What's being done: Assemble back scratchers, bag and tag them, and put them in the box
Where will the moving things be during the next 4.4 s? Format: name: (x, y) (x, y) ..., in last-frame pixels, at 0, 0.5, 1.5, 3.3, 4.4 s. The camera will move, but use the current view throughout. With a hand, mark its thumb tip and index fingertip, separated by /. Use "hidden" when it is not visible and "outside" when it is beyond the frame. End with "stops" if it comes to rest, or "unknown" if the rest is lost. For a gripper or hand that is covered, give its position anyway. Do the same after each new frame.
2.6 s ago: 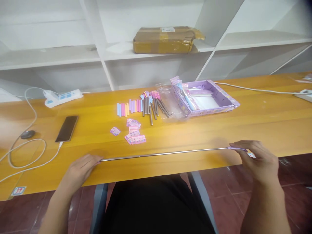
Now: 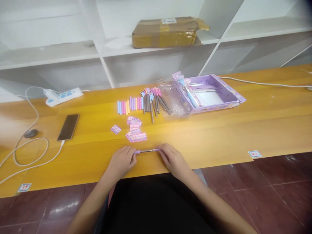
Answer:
purple telescopic back scratcher: (142, 151) (142, 153) (159, 148) (141, 153) (141, 152)
left hand: (133, 154)/(135, 154) (131, 155)/(132, 157) (84, 156)/(83, 159) (133, 157)/(133, 156) (132, 156)/(132, 157)
right hand: (161, 152)/(155, 150) (161, 152)/(155, 151) (241, 139)/(239, 140) (165, 150)/(155, 146) (164, 149)/(161, 148)

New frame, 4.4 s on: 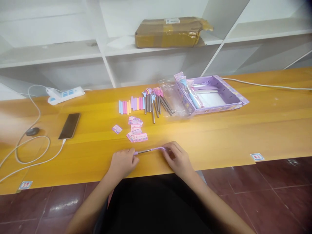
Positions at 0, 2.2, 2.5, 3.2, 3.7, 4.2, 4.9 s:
purple telescopic back scratcher: (141, 152) (171, 143) (171, 138) (138, 148) stops
left hand: (132, 156)/(133, 157) (102, 154)/(102, 157) (103, 152)/(103, 155) (130, 153)/(130, 153) stops
right hand: (165, 150)/(162, 149) (254, 134)/(256, 132) (239, 131)/(249, 121) (159, 152)/(158, 138) (160, 148)/(157, 149) (165, 144)/(165, 138) (177, 115)/(178, 114)

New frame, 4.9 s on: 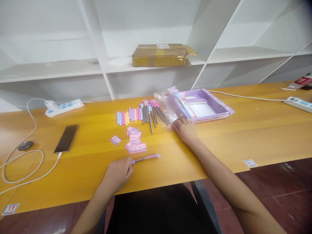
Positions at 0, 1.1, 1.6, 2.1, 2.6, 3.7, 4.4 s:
purple telescopic back scratcher: (137, 161) (143, 157) (146, 161) (173, 157) (154, 158) (148, 164) (131, 164)
clear plastic bag: (167, 110) (107, 144) (123, 164) (115, 162) (107, 163) (119, 162) (99, 163)
left hand: (128, 164)/(129, 167) (140, 170)/(142, 164) (146, 173)/(147, 180) (133, 159)/(135, 164) (125, 156)/(129, 157) (136, 163)/(138, 166) (130, 159)/(136, 161)
right hand: (173, 125)/(175, 124) (153, 175)/(141, 169) (148, 165)/(144, 163) (170, 158)/(165, 156) (159, 161)/(154, 158) (155, 165)/(151, 159) (154, 168)/(150, 162)

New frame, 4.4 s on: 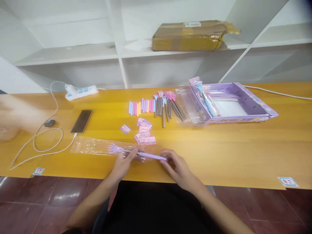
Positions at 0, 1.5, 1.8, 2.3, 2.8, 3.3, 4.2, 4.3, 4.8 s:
purple telescopic back scratcher: (137, 153) (130, 150) (131, 149) (136, 146) (145, 145) (145, 144) (145, 145) (145, 145) (155, 152)
clear plastic bag: (107, 148) (125, 147) (124, 140) (133, 143) (143, 137) (141, 136) (141, 136) (142, 136) (154, 150)
left hand: (138, 149)/(143, 152) (147, 164)/(151, 158) (147, 160)/(150, 161) (149, 161)/(149, 151) (151, 166)/(151, 157) (151, 169)/(150, 154) (152, 167)/(151, 158) (152, 167)/(151, 159) (153, 176)/(158, 163)
right hand: (161, 161)/(158, 156) (156, 173)/(152, 166) (155, 174)/(150, 172) (153, 174)/(148, 173) (152, 170)/(152, 167) (153, 166)/(154, 160) (153, 167)/(157, 170) (153, 166)/(157, 170) (157, 165)/(157, 164)

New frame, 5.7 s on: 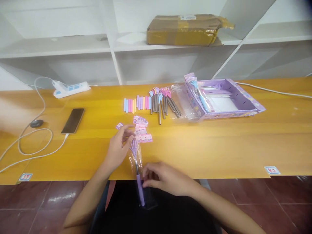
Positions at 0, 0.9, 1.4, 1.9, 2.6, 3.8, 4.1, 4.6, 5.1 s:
purple telescopic back scratcher: (137, 171) (137, 172) (137, 173) (139, 168) (140, 167) (141, 167) (144, 166) stops
clear plastic bag: (139, 171) (140, 171) (141, 173) (141, 166) (143, 166) (144, 166) (146, 166) stops
pink paper tag: (145, 138) (148, 145) (137, 120) (135, 120) (135, 121) (136, 131) (145, 131) stops
left hand: (133, 136)/(132, 127) (130, 136)/(133, 131) (132, 139)/(130, 123) (131, 145)/(129, 122) (122, 145)/(127, 122) (136, 148)/(122, 123) (145, 153)/(136, 131) (142, 150)/(143, 132) (142, 149)/(140, 133)
right hand: (144, 179)/(145, 177) (151, 146)/(154, 147) (138, 123)/(140, 121) (138, 122)/(142, 121) (137, 122)/(141, 120) (142, 130)/(138, 121) (153, 129)/(150, 127) (152, 131)/(150, 129) (149, 134)/(146, 132)

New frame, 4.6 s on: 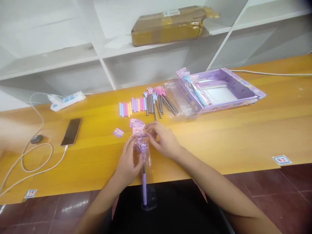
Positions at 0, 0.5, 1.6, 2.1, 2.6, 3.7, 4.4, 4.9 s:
purple telescopic back scratcher: (144, 172) (144, 171) (145, 175) (145, 176) (144, 175) (140, 179) (203, 81) hidden
clear plastic bag: (147, 172) (146, 172) (148, 175) (148, 176) (147, 175) (142, 179) (204, 77) hidden
pink paper tag: (141, 135) (139, 134) (142, 134) (144, 134) (142, 134) (137, 146) (206, 41) hidden
left hand: (140, 154)/(139, 137) (141, 154)/(137, 137) (138, 155)/(138, 139) (139, 154)/(139, 138) (138, 154)/(139, 138) (136, 153)/(133, 141) (135, 155)/(132, 140) (138, 154)/(137, 140)
right hand: (148, 134)/(146, 133) (145, 138)/(142, 137) (142, 138)/(143, 132) (142, 136)/(145, 136) (142, 136)/(145, 137) (141, 190)/(144, 184) (199, 90)/(201, 94) unknown

